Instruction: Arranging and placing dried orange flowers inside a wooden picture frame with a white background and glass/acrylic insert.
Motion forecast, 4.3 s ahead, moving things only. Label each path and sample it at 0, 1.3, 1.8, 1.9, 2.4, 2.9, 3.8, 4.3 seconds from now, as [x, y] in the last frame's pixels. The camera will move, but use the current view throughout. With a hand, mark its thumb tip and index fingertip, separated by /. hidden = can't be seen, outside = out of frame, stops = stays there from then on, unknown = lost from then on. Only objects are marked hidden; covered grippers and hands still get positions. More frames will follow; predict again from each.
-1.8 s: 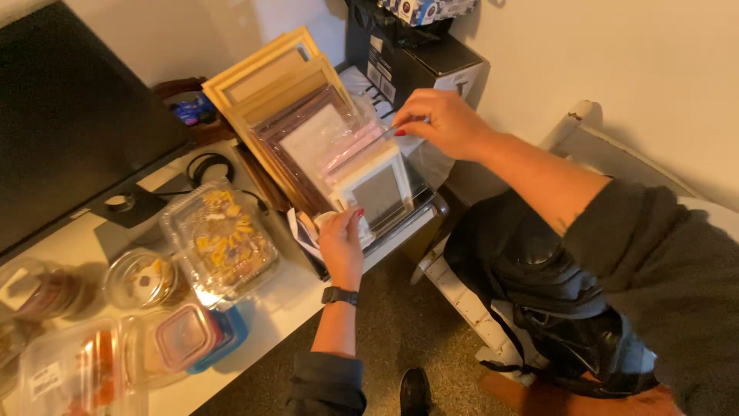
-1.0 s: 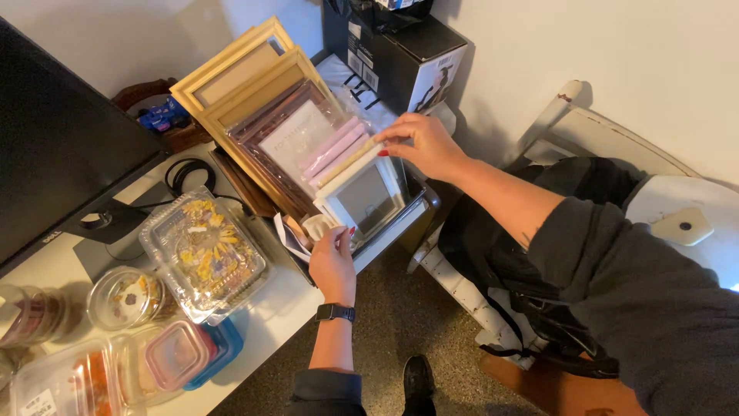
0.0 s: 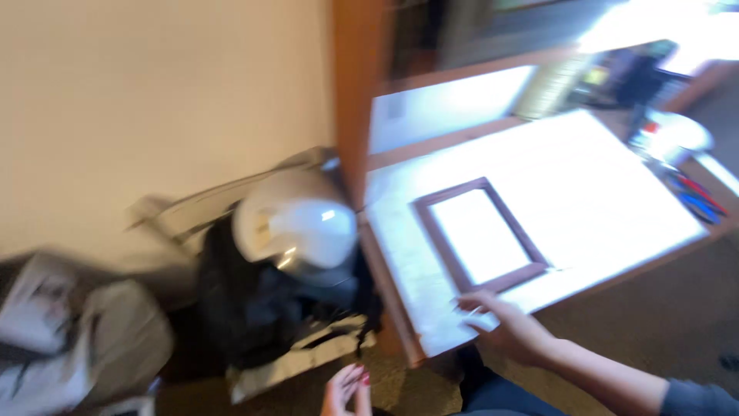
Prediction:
dark wooden picture frame: [479, 237] [480, 237] [498, 225] [503, 221] [497, 224] [495, 223] [489, 230] [488, 230]
white paper sheet: hidden [562, 155] [595, 141] [593, 127] [494, 229] [487, 230] stops
left hand: [357, 381]/[349, 366] [445, 265]/[427, 253] [464, 249]/[449, 240] [467, 244]/[454, 236] [459, 245]/[448, 241] [469, 248]/[448, 239] [475, 256]/[447, 241] [480, 259]/[451, 240]
right hand: [466, 329]/[458, 301] [590, 143]/[588, 130] [643, 126]/[642, 122] [649, 125]/[645, 127] [543, 234]/[539, 237] [532, 236]/[528, 238] [530, 239]/[529, 233] [529, 247]/[525, 235]

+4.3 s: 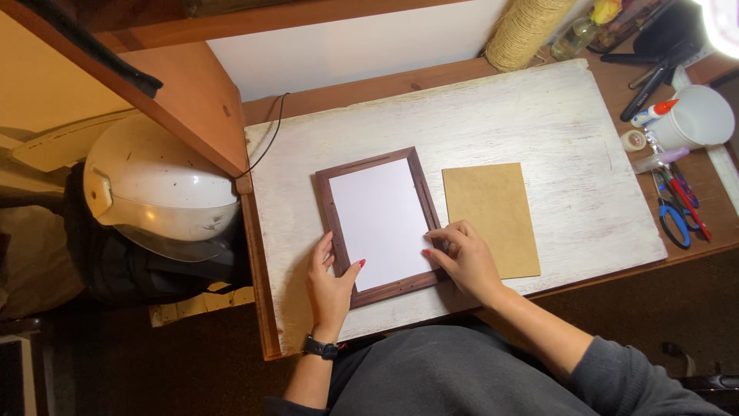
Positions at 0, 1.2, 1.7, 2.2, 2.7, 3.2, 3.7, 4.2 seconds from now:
brown backing board: [491, 221] [488, 221] [486, 218] [478, 206] [486, 210] [485, 205] [493, 207] [499, 206]
left hand: [361, 261]/[332, 233] [474, 273]/[479, 242] [479, 275]/[486, 240] [507, 261]/[477, 221] [491, 223]/[449, 212] [495, 225]/[448, 203] [487, 207]/[449, 206] [493, 208]/[469, 205]
right hand: [426, 253]/[429, 236] [535, 225]/[542, 209] [521, 201]/[532, 179] [523, 196]/[523, 185] [534, 200]/[533, 191] [520, 208]/[526, 192] [532, 200]/[538, 186] [535, 199]/[541, 186]

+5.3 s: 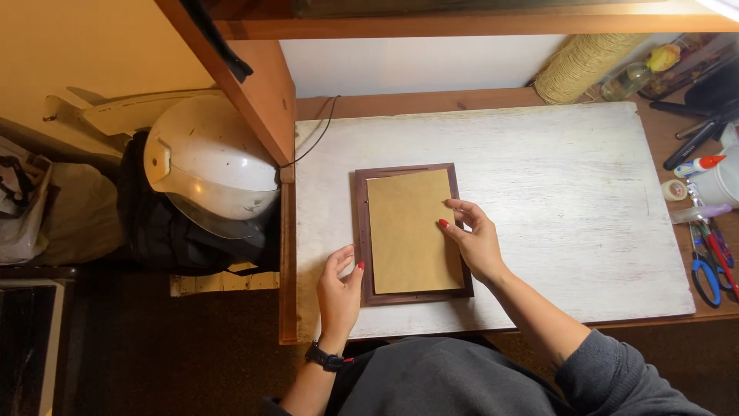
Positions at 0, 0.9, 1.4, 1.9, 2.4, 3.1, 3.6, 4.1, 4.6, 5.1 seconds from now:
left hand: [360, 264]/[352, 248] [395, 281]/[362, 239] [396, 290]/[367, 243] [393, 286]/[372, 253] [384, 283]/[371, 256] [383, 270]/[366, 245] [390, 230]/[373, 199] [402, 230]/[375, 194] [400, 226]/[379, 189] [405, 233]/[379, 193]
right hand: [442, 224]/[446, 204] [435, 236]/[449, 202] [447, 284]/[453, 237] [456, 281]/[460, 254] [443, 295]/[440, 269] [446, 252]/[457, 219] [446, 227]/[459, 189] [444, 226]/[460, 187] [445, 225]/[457, 189] [449, 223]/[453, 191]

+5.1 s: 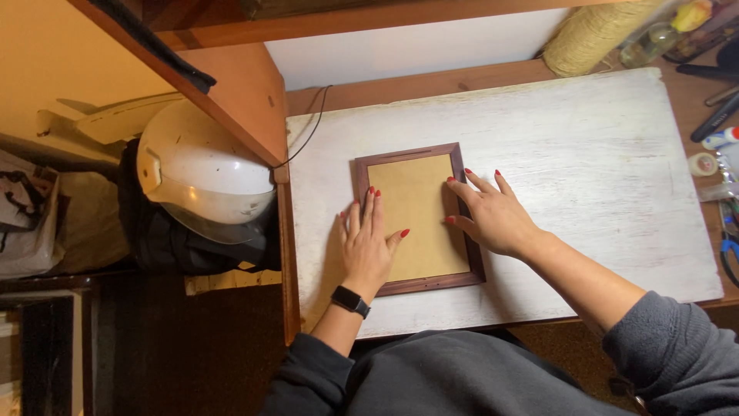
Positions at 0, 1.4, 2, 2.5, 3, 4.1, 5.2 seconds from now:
dark wooden picture frame: [418, 218] [411, 216] [440, 224] [515, 222] [478, 235] [469, 218] [469, 218]
white paper sheet: hidden hidden hidden [508, 222] [478, 235] [469, 215] [469, 215]
brown backing board: [418, 217] [410, 216] [441, 222] hidden hidden hidden hidden
left hand: [406, 232]/[375, 193] [391, 271]/[369, 242] [419, 266]/[409, 241] [452, 253]/[435, 240] [432, 244]/[414, 222] [471, 300]/[425, 235] [471, 297]/[422, 234]
right hand: [451, 221]/[454, 186] [426, 270]/[456, 203] [456, 283]/[450, 242] [548, 276]/[520, 270] [535, 270]/[526, 256] [451, 228]/[483, 176] [448, 229]/[437, 210]

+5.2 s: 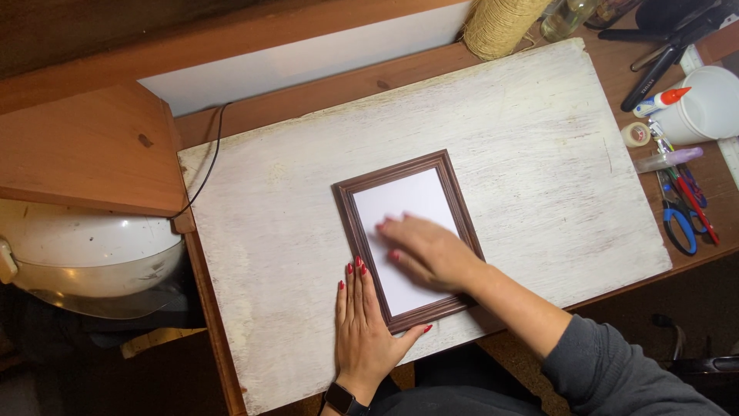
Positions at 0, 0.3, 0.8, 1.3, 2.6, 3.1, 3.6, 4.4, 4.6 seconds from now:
left hand: [427, 328]/[361, 270] [428, 331]/[362, 269] [428, 331]/[360, 270] [391, 310]/[335, 252] outside outside outside outside outside
right hand: [388, 261]/[374, 237] [412, 309]/[379, 255] [389, 299]/[361, 230] [371, 366]/[359, 338] outside unknown

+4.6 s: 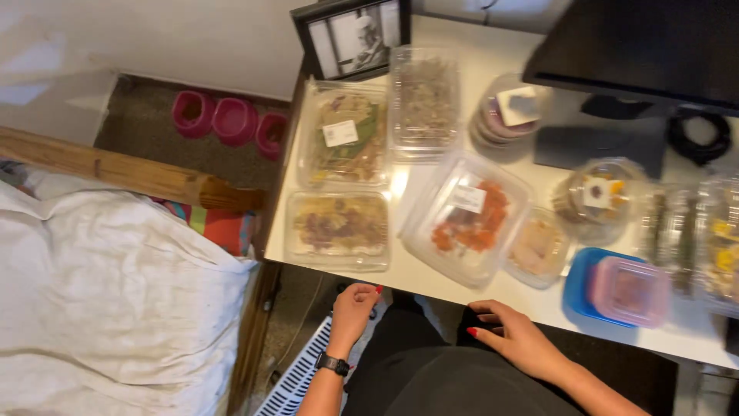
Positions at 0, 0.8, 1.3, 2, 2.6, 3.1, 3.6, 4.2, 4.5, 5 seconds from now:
clear box of yellow dried flowers: [722, 243] [722, 243] [722, 243] outside outside [583, 271] [490, 239] [489, 240] [487, 236] [430, 211]
clear box of green dried leaves: [684, 243] [684, 243] [684, 243] [684, 243] [684, 243] [684, 243] [686, 243] outside outside [697, 239]
left hand: [375, 292]/[375, 293] [360, 280]/[362, 274] [382, 290]/[388, 294] [458, 303]/[459, 307] [608, 300]/[605, 300] [585, 281]/[567, 249] [494, 253]/[485, 238] [490, 251]/[484, 239] [492, 245]/[489, 232] [440, 223]/[436, 211]
right hand: [474, 333]/[471, 310] [478, 288]/[478, 292] [492, 291]/[496, 288] outside outside [686, 336]/[700, 310] [725, 305]/[701, 308] outside outside [738, 300]/[727, 300]

